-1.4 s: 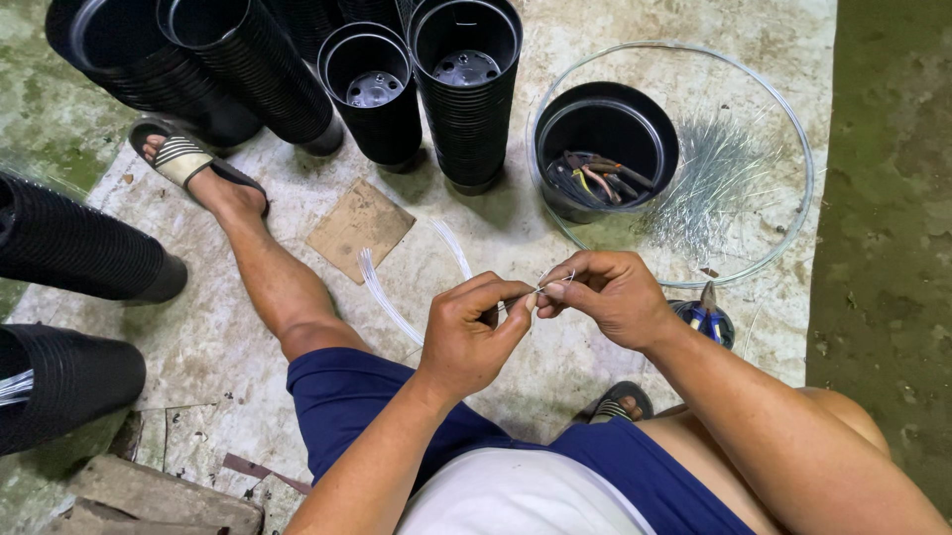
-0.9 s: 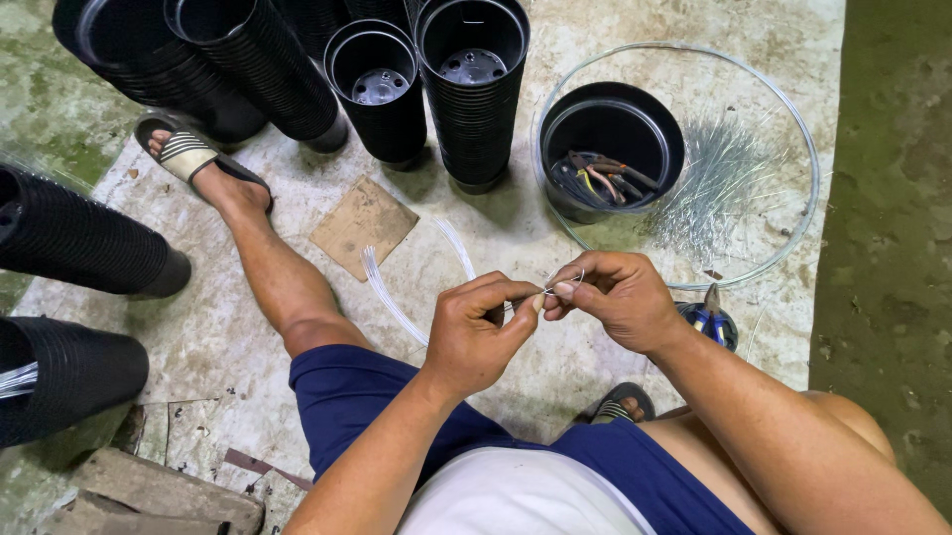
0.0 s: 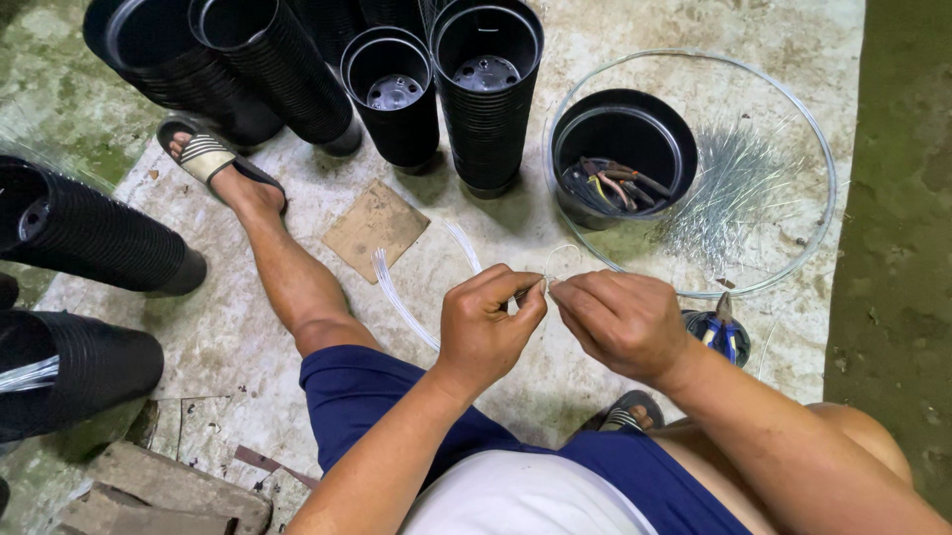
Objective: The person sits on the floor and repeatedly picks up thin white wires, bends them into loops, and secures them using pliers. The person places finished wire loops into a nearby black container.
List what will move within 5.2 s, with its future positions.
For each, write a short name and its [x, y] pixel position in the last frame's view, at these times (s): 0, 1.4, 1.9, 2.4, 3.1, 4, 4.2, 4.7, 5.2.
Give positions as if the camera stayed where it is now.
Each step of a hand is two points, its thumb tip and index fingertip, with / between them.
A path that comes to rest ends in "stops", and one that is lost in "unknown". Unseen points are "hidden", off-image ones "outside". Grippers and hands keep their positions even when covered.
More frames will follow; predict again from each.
twisted wire hanger with hook: [546, 282] [553, 286] [548, 283] [548, 285] [569, 321] [549, 293] [534, 291] [550, 307] [556, 329]
left hand: [540, 289]/[540, 281] [542, 297]/[545, 285] [535, 297]/[536, 280] [541, 292]/[540, 283] [555, 332]/[558, 325] [536, 300]/[537, 291] [530, 299]/[529, 289] [540, 315]/[542, 306] [544, 338]/[546, 332]
right hand: [560, 303]/[555, 289] [564, 298]/[560, 293] [555, 299]/[552, 296] [555, 304]/[557, 292] [575, 311]/[571, 316] [557, 300]/[556, 312] [560, 317]/[565, 310] [563, 318]/[557, 303] [554, 323]/[555, 331]

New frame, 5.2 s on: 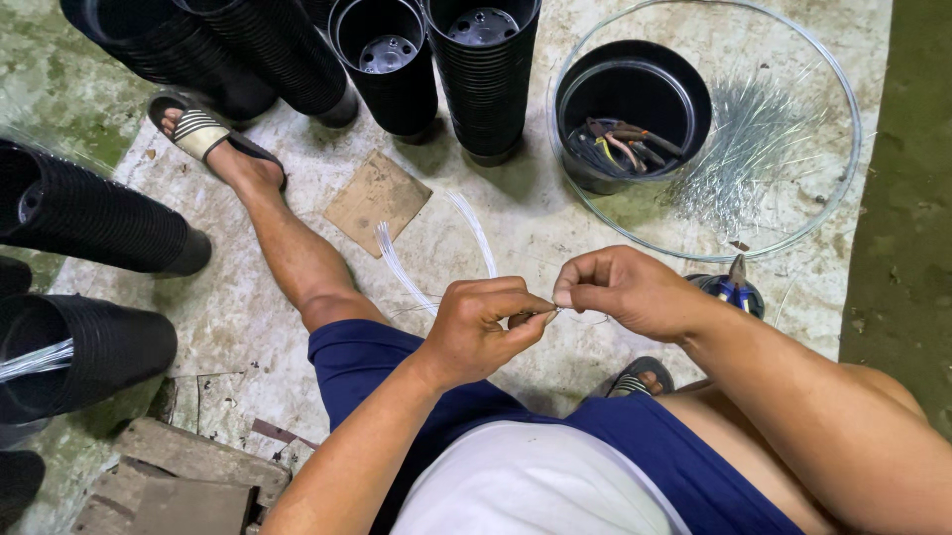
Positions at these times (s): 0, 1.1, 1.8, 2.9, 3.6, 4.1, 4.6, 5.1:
twisted wire hanger with hook: [559, 308] [560, 311] [554, 306] [557, 309] [558, 316] [560, 322] [562, 324] [563, 331]
left hand: [546, 317]/[548, 310] [543, 324]/[547, 316] [538, 317]/[543, 309] [549, 315]/[548, 319] [548, 324]/[547, 324] [549, 329]/[545, 335] [550, 330]/[544, 329] [547, 344]/[549, 335]
right hand: [558, 302]/[559, 309] [562, 300]/[566, 316] [563, 317]/[567, 301] [562, 324]/[572, 301] [568, 325]/[570, 312] [570, 329]/[565, 324] [570, 324]/[569, 332] [569, 328]/[577, 340]

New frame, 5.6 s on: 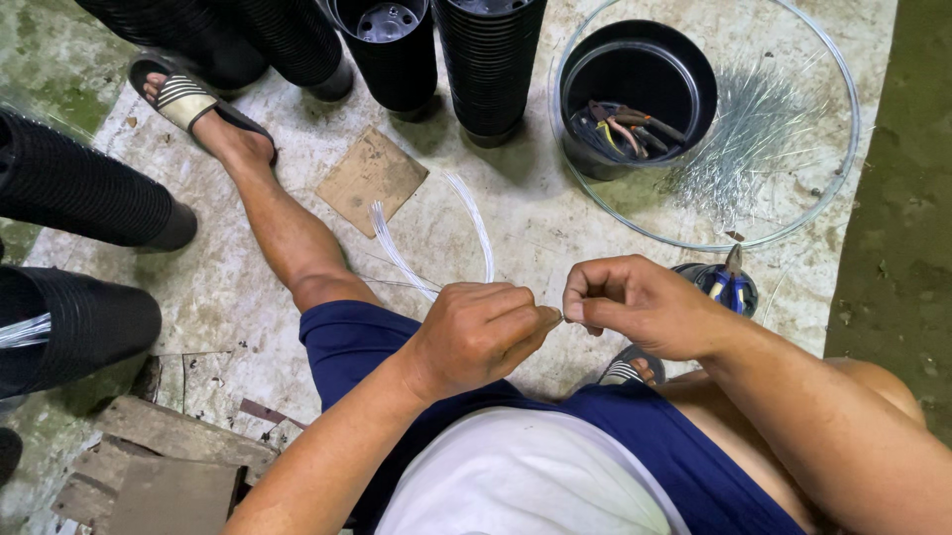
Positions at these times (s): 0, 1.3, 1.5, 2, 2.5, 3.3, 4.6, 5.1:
twisted wire hanger with hook: [564, 318] [545, 218] [536, 234] [540, 245] [542, 246] [517, 232] [498, 243] [500, 245]
blue and cream handled pliers: [730, 278] [730, 278] [730, 278] [730, 278] [733, 282] [676, 234] [497, 302] [500, 304]
left hand: [551, 328]/[537, 324] [562, 310]/[548, 265] [566, 301]/[556, 254] [544, 288]/[545, 281] [536, 302]/[534, 289] [494, 291]/[497, 278] [478, 284]/[472, 278] [477, 288]/[474, 284]
right hand: [568, 316]/[571, 324] [579, 263]/[573, 263] [559, 275]/[553, 275] [657, 229]/[668, 223] [699, 307]/[722, 328] [691, 256]/[715, 248] [536, 329]/[545, 316] [538, 331]/[550, 325]

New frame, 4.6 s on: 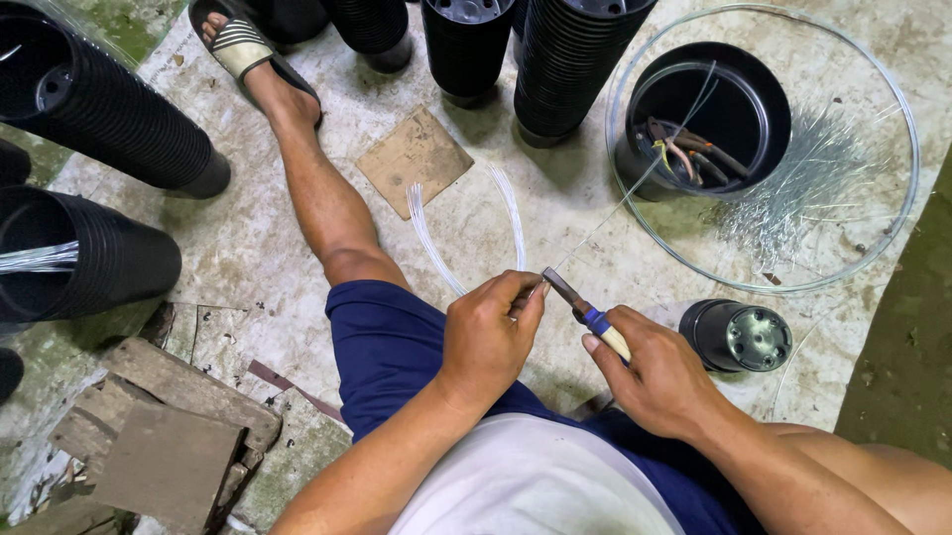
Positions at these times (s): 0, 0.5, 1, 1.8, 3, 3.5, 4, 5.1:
twisted wire hanger with hook: [573, 250] [573, 252] [577, 244] [580, 239] [590, 241] [593, 245] [595, 241] [603, 249]
blue and cream handled pliers: [591, 317] [591, 319] [596, 317] [594, 322] [599, 328] [605, 332] stops
left hand: [544, 288]/[538, 281] [542, 292]/[538, 287] [539, 288]/[546, 283] [536, 283]/[548, 288] [535, 288]/[550, 295] [538, 295]/[554, 302] [538, 300]/[556, 304] [548, 303]/[567, 307]
right hand: [591, 343]/[598, 330] [592, 345]/[602, 340] [589, 341]/[577, 330] [587, 346]/[582, 324] [590, 344]/[584, 329] [596, 347]/[588, 333] [597, 346]/[588, 325] [605, 346]/[600, 338]

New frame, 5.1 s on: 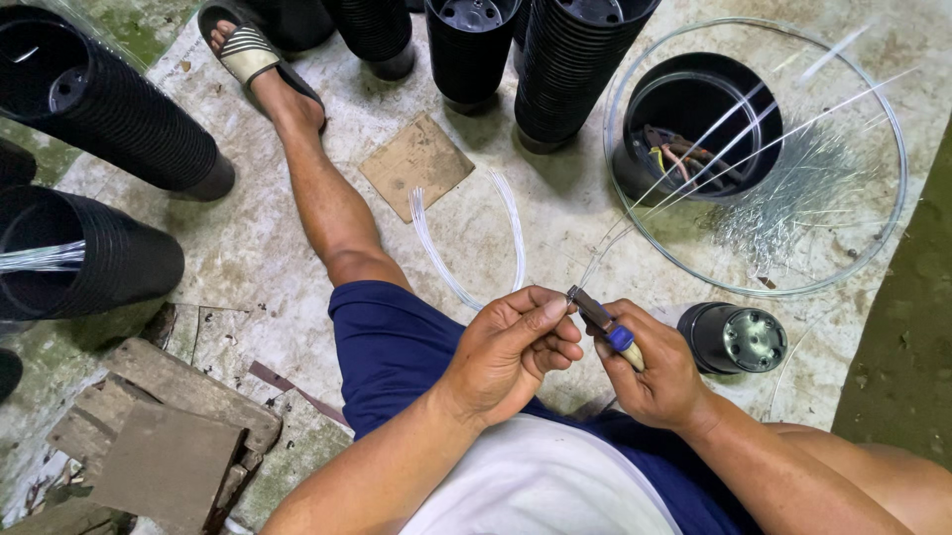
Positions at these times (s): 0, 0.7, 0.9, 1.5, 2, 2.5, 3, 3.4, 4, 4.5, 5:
twisted wire hanger with hook: [602, 251] [589, 248] [589, 248] [582, 254] [570, 238] [577, 243] [582, 244] [585, 246] [614, 270] [650, 295] [654, 290]
blue and cream handled pliers: [611, 331] [598, 330] [600, 329] [595, 328] [594, 323] [594, 323] [597, 327] [596, 329] [647, 270] [679, 271] [680, 266]
left hand: [549, 304]/[568, 308] [545, 302]/[556, 301] [545, 304]/[554, 303] [544, 303]/[544, 295] [534, 293]/[542, 293] [537, 301]/[547, 299] [541, 304]/[549, 303] [543, 304]/[549, 301] [564, 318]/[578, 304] [586, 329]/[597, 329] [590, 331]/[599, 333]
right hand: [605, 347]/[599, 339] [589, 352]/[582, 338] [593, 349]/[590, 327] [592, 351]/[591, 337] [590, 347]/[577, 329] [589, 349]/[584, 321] [592, 350]/[590, 328] [595, 349]/[592, 332] [618, 315]/[614, 305] [628, 307]/[630, 305] [629, 303]/[661, 315]

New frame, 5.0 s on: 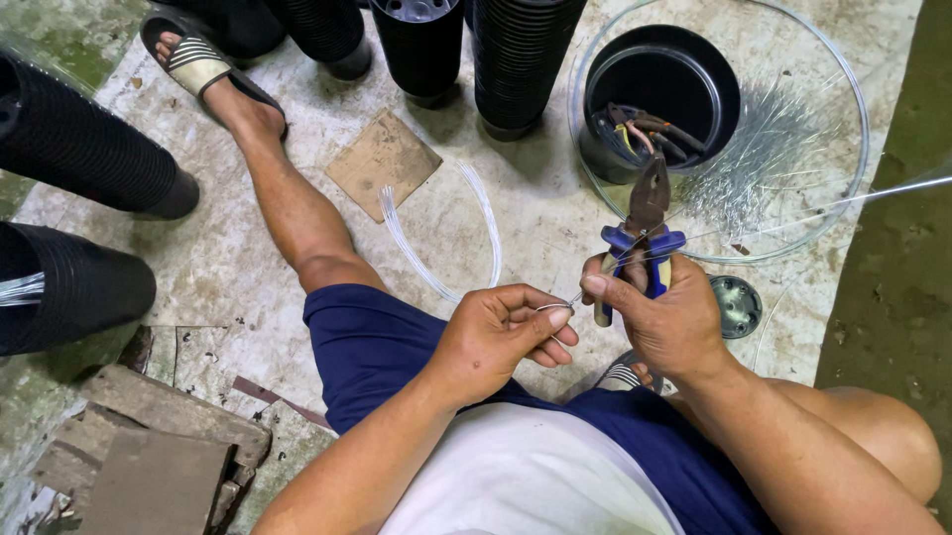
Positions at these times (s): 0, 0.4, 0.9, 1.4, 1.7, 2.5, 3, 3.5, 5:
twisted wire hanger with hook: [619, 266] [579, 241] [564, 243] [574, 251] [581, 255] [613, 279] [574, 248] [555, 251] [547, 249]
blue and cream handled pliers: [643, 239] [614, 267] [581, 311] [584, 314] [589, 319] [599, 321] [590, 311] [574, 322] [564, 326]
left hand: [558, 313]/[569, 314] [531, 299]/[549, 302] [514, 302]/[533, 309] [520, 306]/[538, 314] [524, 310]/[544, 320] [537, 325]/[554, 337] [523, 308]/[539, 310] [507, 305]/[505, 291] [506, 303]/[516, 302]
right hand: [596, 282]/[629, 290] [594, 289]/[584, 279] [566, 327]/[567, 313] [566, 326]/[576, 317] [572, 326]/[577, 314] [587, 321]/[594, 318] [582, 326]/[575, 307] [568, 349]/[557, 329] [559, 351]/[560, 331]

